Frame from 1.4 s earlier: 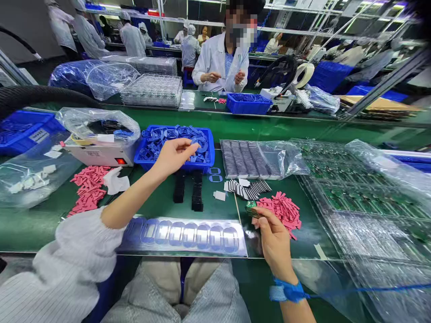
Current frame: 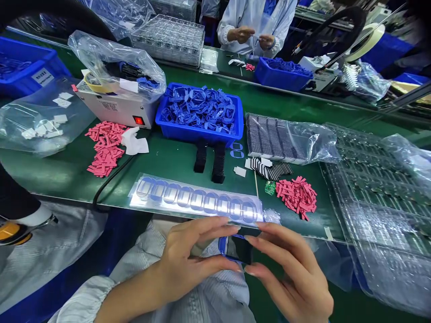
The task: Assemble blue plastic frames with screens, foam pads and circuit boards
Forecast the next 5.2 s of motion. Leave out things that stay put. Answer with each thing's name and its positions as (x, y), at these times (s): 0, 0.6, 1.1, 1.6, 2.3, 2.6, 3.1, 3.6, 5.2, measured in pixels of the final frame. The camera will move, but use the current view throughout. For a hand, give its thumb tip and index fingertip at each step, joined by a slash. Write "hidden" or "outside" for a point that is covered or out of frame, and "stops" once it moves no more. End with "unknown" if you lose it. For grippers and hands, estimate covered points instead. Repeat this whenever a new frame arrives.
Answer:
blue plastic frame: (232, 250) (229, 234) (210, 228) (217, 236) (242, 263) (243, 279) (242, 276) (240, 269) outside
dark glass screen: (238, 249) (229, 234) (210, 228) (217, 236) (242, 262) (243, 278) (242, 276) (240, 269) outside
white rectangular pad: (240, 171) (240, 171) (240, 171) (239, 172) (251, 232) (249, 244) (250, 245) (252, 243) (60, 237)
left hand: (242, 277)/(231, 219) (235, 249)/(231, 217) (207, 231)/(211, 207) (218, 241)/(224, 221) (241, 279)/(257, 249) (236, 301)/(258, 272) (239, 291)/(258, 268) (229, 269)/(249, 259) outside/(18, 294)
right hand: (253, 261)/(248, 242) (238, 245)/(233, 226) (253, 176)/(253, 175) (242, 174)/(245, 173) (251, 240)/(253, 233) (256, 252)/(260, 237) (245, 258)/(240, 234) (271, 247)/(271, 251) (64, 229)/(44, 245)

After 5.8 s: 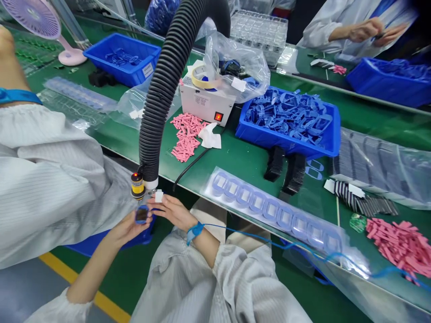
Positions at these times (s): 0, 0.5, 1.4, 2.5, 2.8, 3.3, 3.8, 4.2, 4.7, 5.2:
blue plastic frame: (141, 215) (153, 201) (313, 245) (292, 235) (288, 239) (305, 248) (330, 263) (312, 251) (328, 260) (336, 263)
dark glass screen: (141, 214) (153, 200) (312, 244) hidden hidden hidden hidden hidden hidden hidden
white rectangular pad: (159, 196) (165, 216) (366, 273) (292, 233) (288, 238) (305, 247) (331, 263) (312, 248) (328, 259) (338, 261)
pink foam strip: hidden hidden hidden hidden hidden (367, 262) (343, 278) (344, 271) (336, 274) (332, 278)
left hand: (142, 209)/(145, 208) (151, 196)/(155, 193) (307, 250)/(310, 227) (291, 233)/(288, 222) (286, 234)/(283, 225) (303, 242)/(299, 231) (328, 260)/(324, 247) (309, 240)/(313, 240) (329, 258)/(320, 244) (343, 263)/(331, 247)
right hand: (159, 196)/(151, 196) (170, 219)/(158, 219) (392, 289)/(347, 261) (412, 285)/(412, 278) (402, 255)/(404, 257) (383, 266)/(379, 265) (366, 287)/(359, 281) (363, 278)/(356, 273) (354, 292)/(348, 277) (348, 308)/(346, 287)

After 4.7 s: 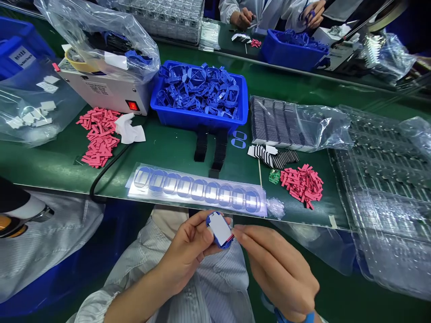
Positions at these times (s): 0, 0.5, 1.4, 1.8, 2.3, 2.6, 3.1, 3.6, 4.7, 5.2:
blue plastic frame: (220, 230) (221, 231) (230, 237) (226, 247) (228, 254) (223, 246) (232, 246) (226, 242) (249, 224) (245, 229)
dark glass screen: hidden hidden hidden hidden hidden hidden hidden (226, 246) (250, 226) (252, 202)
white rectangular pad: (220, 229) (222, 229) (230, 236) (220, 248) (223, 255) hidden hidden hidden hidden hidden
pink foam strip: (230, 239) (231, 242) (243, 245) (232, 248) (234, 256) hidden hidden hidden hidden hidden
thin blue bezel cover: (240, 135) (240, 135) (240, 135) (240, 135) (240, 135) (240, 135) (240, 135) (240, 135) hidden (257, 206)
left hand: (215, 229)/(220, 216) (221, 230)/(223, 216) (221, 245)/(222, 213) (218, 268)/(244, 260) (214, 265)/(247, 265) (217, 252)/(234, 243) (230, 250)/(238, 239) (223, 244)/(232, 234) (244, 229)/(254, 214) (241, 234)/(248, 220)
right hand: (246, 247)/(232, 239) (244, 263)/(234, 247) (232, 250)/(244, 230) (223, 258)/(228, 244) (224, 263)/(231, 252) (257, 240)/(256, 230) (259, 220)/(248, 206) (249, 241)/(240, 223) (254, 226)/(251, 209) (267, 213)/(267, 197)

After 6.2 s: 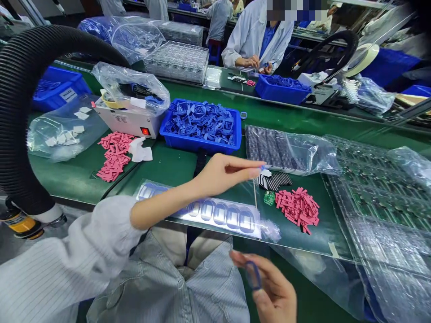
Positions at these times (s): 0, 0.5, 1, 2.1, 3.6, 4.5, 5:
blue plastic frame: (163, 236) (85, 275) (39, 288) (81, 241) (209, 220) (214, 233) (225, 236)
dark glass screen: (163, 237) (85, 275) (39, 286) (81, 241) (209, 220) hidden hidden
thin blue bezel cover: (253, 275) (120, 248) (76, 239) (71, 267) (209, 220) (213, 231) (224, 236)
thin blue bezel cover: (265, 167) (235, 171) stops
left hand: (259, 175)/(265, 165) (83, 268)/(97, 257) (43, 281)/(40, 269) (77, 240)/(82, 229) (203, 215)/(211, 210) (204, 244)/(214, 227) (217, 248)/(231, 228)
right hand: (257, 293)/(246, 260) (126, 248)/(118, 249) (81, 231)/(68, 240) (78, 261)/(72, 269) (224, 247)/(239, 225) (206, 244)/(222, 221) (220, 244)/(235, 228)

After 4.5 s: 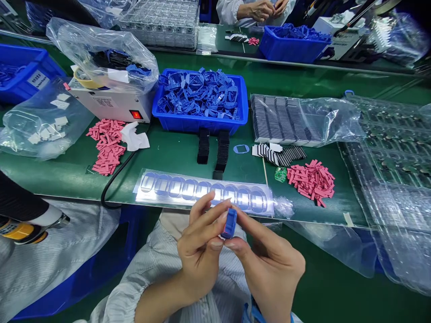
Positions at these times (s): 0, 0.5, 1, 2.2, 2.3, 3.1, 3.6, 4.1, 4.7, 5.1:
blue plastic frame: (229, 223) (243, 225) (252, 253) (249, 245) (246, 246) (243, 243) (248, 233) (243, 249) (242, 228) (255, 254)
white rectangular pad: hidden hidden hidden (252, 237) (249, 239) hidden hidden (244, 244) (244, 227) (255, 253)
pink foam strip: hidden (246, 221) (253, 248) hidden hidden hidden hidden hidden (232, 231) (254, 269)
thin blue bezel cover: (230, 223) (243, 228) (252, 258) (249, 248) (246, 250) hidden hidden hidden hidden hidden
left hand: (218, 236)/(229, 218) (234, 238)/(254, 221) (236, 257)/(265, 240) (238, 241)/(245, 242) (240, 245)/(244, 244) (241, 244)/(240, 242) (243, 239)/(244, 231) (237, 251)/(243, 239) (245, 261)/(220, 196) (247, 236)/(260, 219)
right hand: (222, 236)/(238, 210) (235, 231)/(255, 217) (258, 250)/(251, 241) (252, 242)/(257, 231) (258, 246)/(256, 237) (253, 243)/(253, 237) (239, 234)/(257, 224) (253, 249)/(254, 243) (250, 232)/(253, 218) (259, 243)/(252, 236)

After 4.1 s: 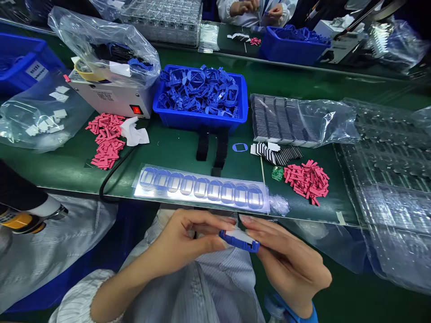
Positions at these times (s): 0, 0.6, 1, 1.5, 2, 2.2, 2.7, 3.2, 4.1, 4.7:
blue plastic frame: (239, 240) (238, 221) (250, 246) (240, 245) (230, 242) (227, 241) (224, 236) (229, 220) (223, 213) (226, 216)
white rectangular pad: (240, 236) (240, 220) (251, 245) (241, 245) (230, 241) (228, 240) (225, 236) (230, 220) (224, 212) hidden
pink foam strip: hidden (229, 224) (248, 259) (243, 260) (231, 256) (228, 255) (227, 249) (234, 232) (233, 222) hidden
green circuit board: (278, 173) (278, 173) (278, 173) (279, 171) (278, 175) (274, 177) (278, 177) (251, 210) (244, 211) (230, 217)
left hand: (233, 242)/(239, 230) (240, 252)/(218, 189) (243, 228)/(256, 213) (236, 232)/(250, 226) (225, 232)/(238, 228) (225, 232)/(236, 229) (221, 225)/(233, 224) (224, 213)/(236, 205) (221, 216)/(223, 198) (226, 224)/(226, 204)
right hand: (248, 241)/(249, 235) (246, 225)/(249, 212) (254, 235)/(248, 229) (274, 168)/(279, 170) (272, 170)/(273, 172) (270, 177)/(276, 177) (275, 178)/(281, 178) (249, 215)/(248, 195) (245, 223)/(245, 199) (232, 230)/(230, 204)

